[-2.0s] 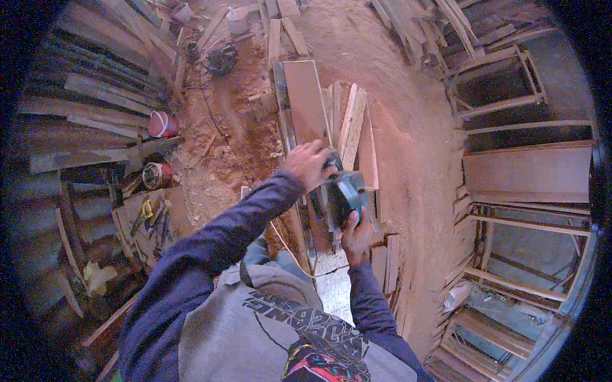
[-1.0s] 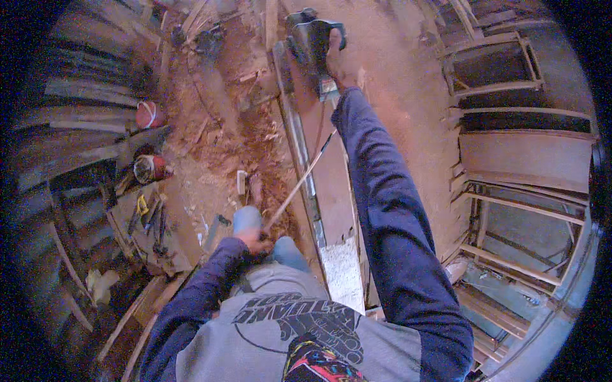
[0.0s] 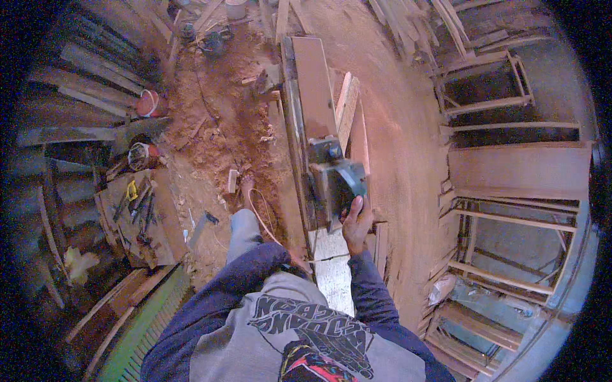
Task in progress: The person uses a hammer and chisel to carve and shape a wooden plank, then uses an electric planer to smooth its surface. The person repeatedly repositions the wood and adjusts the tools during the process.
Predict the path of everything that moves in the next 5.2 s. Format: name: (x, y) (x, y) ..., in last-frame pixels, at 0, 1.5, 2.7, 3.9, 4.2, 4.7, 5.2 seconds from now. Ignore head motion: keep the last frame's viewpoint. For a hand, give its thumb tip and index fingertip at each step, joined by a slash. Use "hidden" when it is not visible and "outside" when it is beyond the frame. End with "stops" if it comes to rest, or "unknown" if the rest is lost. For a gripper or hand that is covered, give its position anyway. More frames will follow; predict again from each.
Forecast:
teal electric planer: (337, 180) (333, 234) (310, 92) (298, 38) (311, 65) (349, 248) (345, 198)
white power cord: (277, 241) (279, 259) (260, 193) (266, 167) (260, 179) (291, 260) (288, 238)
left hand: (298, 267)/(296, 262) (243, 229)/(239, 229) (218, 220)/(221, 212) (218, 214)/(222, 205) (215, 202)/(212, 204) (268, 214)/(263, 209) (279, 166)/(275, 153)
right hand: (357, 197)/(352, 198) (349, 260)/(343, 260) (333, 88)/(334, 87) (315, 25)/(318, 33) (324, 58)/(331, 53) (362, 276)/(361, 268) (364, 218)/(365, 215)

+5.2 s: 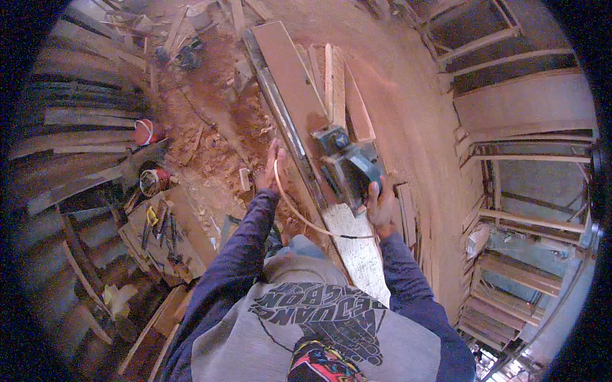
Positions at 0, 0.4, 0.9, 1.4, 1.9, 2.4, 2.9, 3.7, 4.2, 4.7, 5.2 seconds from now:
teal electric planer: (348, 167) (317, 92) (272, 17) (339, 142) (353, 178) (295, 58) (285, 33) (338, 185) (283, 73) (260, 21) (344, 205)
white power cord: (304, 221) (285, 211) (311, 171) (284, 228) (305, 252) (325, 223) (305, 178) (303, 249) (290, 198) (272, 154) (296, 252)
left hand: (278, 153)/(271, 141) (282, 152)/(275, 141) (285, 155)/(290, 147) (276, 167)/(281, 156) (294, 193)/(303, 187) (299, 197)/(306, 198) (272, 196)/(275, 193) (260, 226)/(259, 222) (251, 213)/(252, 210) (249, 200)/(251, 200) (246, 229)/(249, 227)
right hand: (372, 183)/(374, 180) (337, 92)/(340, 91) (286, 2)/(293, 7) (363, 155)/(363, 146) (378, 195)/(375, 191) (314, 45)/(320, 49) (298, 26)/(302, 30) (361, 202)/(361, 194) (302, 61)/(304, 64) (266, 6)/(275, 13) (360, 223)/(358, 216)

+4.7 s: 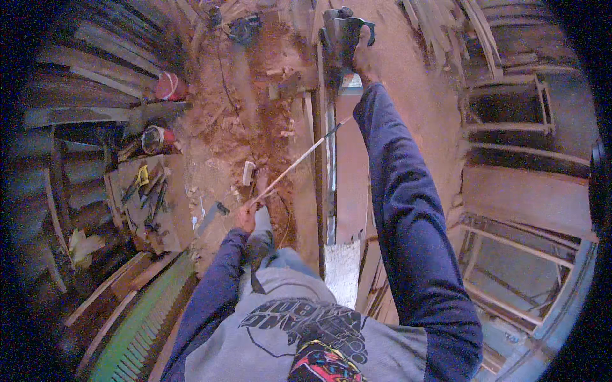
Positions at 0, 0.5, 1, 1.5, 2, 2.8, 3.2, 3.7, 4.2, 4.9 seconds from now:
teal electric planer: (346, 40) (351, 251) (349, 222) (349, 110) (350, 49) (363, 253) (364, 217) (371, 155) (360, 56) (369, 201)
white power cord: (292, 167) (277, 265) (280, 249) (280, 203) (285, 163) (291, 264) (286, 254) (287, 237) (302, 181) (274, 249)
left hand: (254, 205)/(254, 203) (237, 227)/(241, 227) (235, 229)/(238, 227) (237, 219)/(238, 216) (248, 207)/(243, 202) (254, 233)/(258, 223) (241, 225)/(245, 218) (238, 222)/(243, 214) (242, 220)/(249, 208) (232, 226)/(240, 219)
right hand: (361, 29)/(362, 38) (361, 272)/(359, 263) (361, 241)/(360, 239) (375, 106)/(372, 105) (372, 44)/(371, 48) (375, 277)/(379, 270) (382, 234)/(380, 229) (393, 162)/(389, 158) (382, 48)/(376, 57) (385, 220)/(384, 211)

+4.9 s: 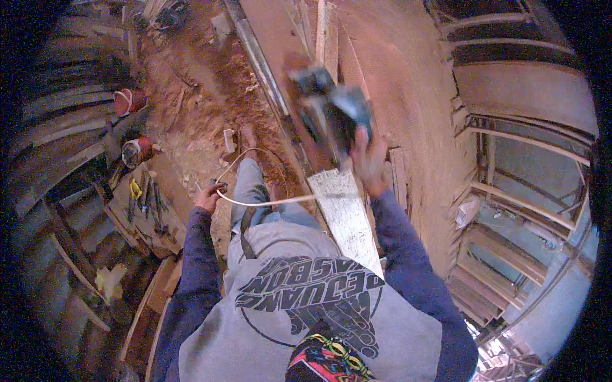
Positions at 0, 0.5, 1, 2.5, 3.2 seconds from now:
teal electric planer: (333, 113) (354, 186) (328, 132) (325, 145) outside
white power cord: (268, 203) (293, 221) (275, 212) (277, 208) (251, 108)
left hand: (217, 195)/(224, 186) (243, 184)/(250, 178) (225, 195)/(232, 188) (217, 193)/(224, 186) (216, 185)/(217, 177)
right hand: (358, 128)/(357, 120) (373, 212)/(370, 204) (349, 147)/(347, 146) (354, 168)/(349, 166) outside

